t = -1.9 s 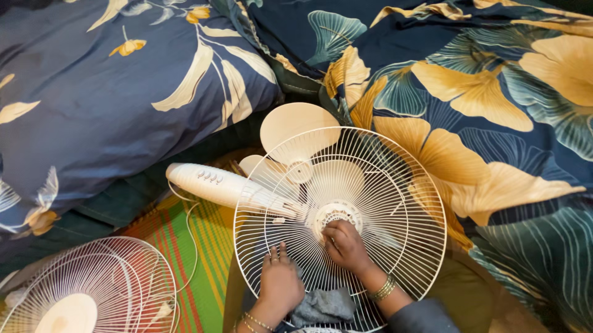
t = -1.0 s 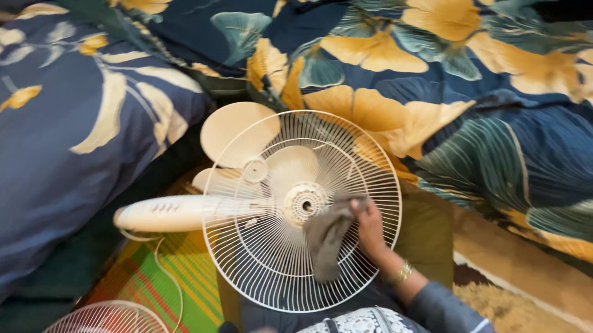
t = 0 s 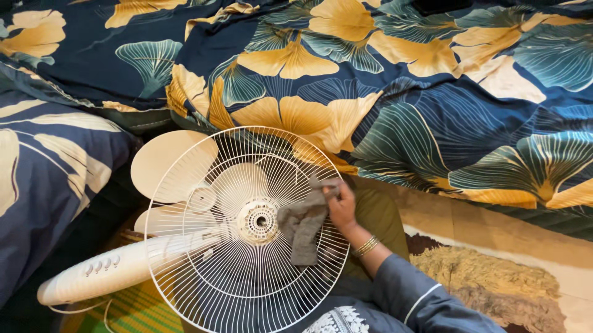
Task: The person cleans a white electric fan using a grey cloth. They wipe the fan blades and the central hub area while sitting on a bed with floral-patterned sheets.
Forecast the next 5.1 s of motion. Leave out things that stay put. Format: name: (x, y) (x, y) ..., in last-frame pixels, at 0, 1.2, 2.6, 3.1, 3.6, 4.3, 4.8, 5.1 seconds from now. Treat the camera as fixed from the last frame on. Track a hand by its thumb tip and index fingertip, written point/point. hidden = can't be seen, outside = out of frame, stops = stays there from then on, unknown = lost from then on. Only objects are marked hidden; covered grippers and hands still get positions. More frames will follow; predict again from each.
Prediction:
grey cloth: (304, 218) (322, 197) (315, 222) (311, 223) (322, 220) (325, 216) (321, 213) (322, 212)
white three-blade fan propeller: (201, 198) (201, 198) (201, 198) (201, 198) (201, 198) (186, 228) (193, 231) (192, 232)
white fan body with rear grille: (260, 221) (261, 225) (246, 258) (249, 257) (264, 256) (263, 255) (256, 245) (258, 242)
left hand: (303, 291)/(287, 258) (158, 202)/(158, 218) (125, 254)/(131, 264) (114, 245)/(135, 254) (151, 251)/(152, 261) (146, 238)/(138, 244) (135, 243)/(131, 252) (130, 243)/(125, 252)
right hand: (325, 188)/(324, 185) (330, 176)/(335, 166) (320, 199)/(324, 192) (312, 201)/(316, 192) (321, 198)/(320, 194) (332, 199)/(324, 186) (327, 193)/(322, 184) (328, 190)/(322, 182)

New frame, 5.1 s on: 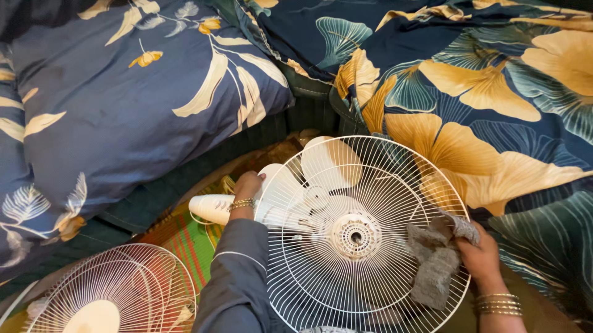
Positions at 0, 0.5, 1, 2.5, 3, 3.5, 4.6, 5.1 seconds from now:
white three-blade fan propeller: (316, 197) (305, 169) (303, 167) (286, 148) (304, 171) (304, 170) (301, 166) (300, 171)
left hand: (265, 173)/(259, 177) (247, 161)/(244, 164) (252, 169)/(246, 166) (224, 166)/(221, 163) (247, 162)/(244, 163) (244, 159)/(246, 162) (252, 165)/(241, 158) (246, 170)/(237, 161)
right hand: (458, 238)/(457, 226) (458, 236)/(456, 225) (455, 235)/(456, 223) (451, 236)/(453, 223) (452, 237)/(455, 223) (449, 230)/(448, 219) stops

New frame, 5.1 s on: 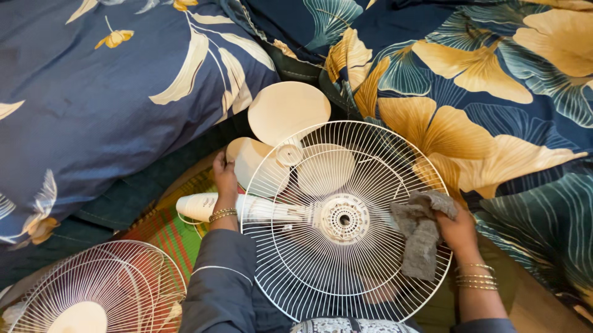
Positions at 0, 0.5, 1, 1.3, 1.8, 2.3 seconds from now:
grey cloth: (421, 228) (428, 229) (424, 224) (426, 220) (411, 134) (349, 132)
white fan body with rear grille: (344, 219) (348, 217) (346, 216) (349, 214) (352, 203) (353, 200)
left hand: (231, 155)/(222, 145) (268, 188)/(268, 169) (261, 182)/(263, 165) (344, 191)/(335, 160) (377, 206)/(376, 198) (379, 208)/(372, 210)
right hand: (437, 211)/(440, 198) (444, 216)/(449, 202) (442, 210)/(447, 199) (449, 210)/(458, 191) (414, 131)/(421, 116) (294, 130)/(301, 126)

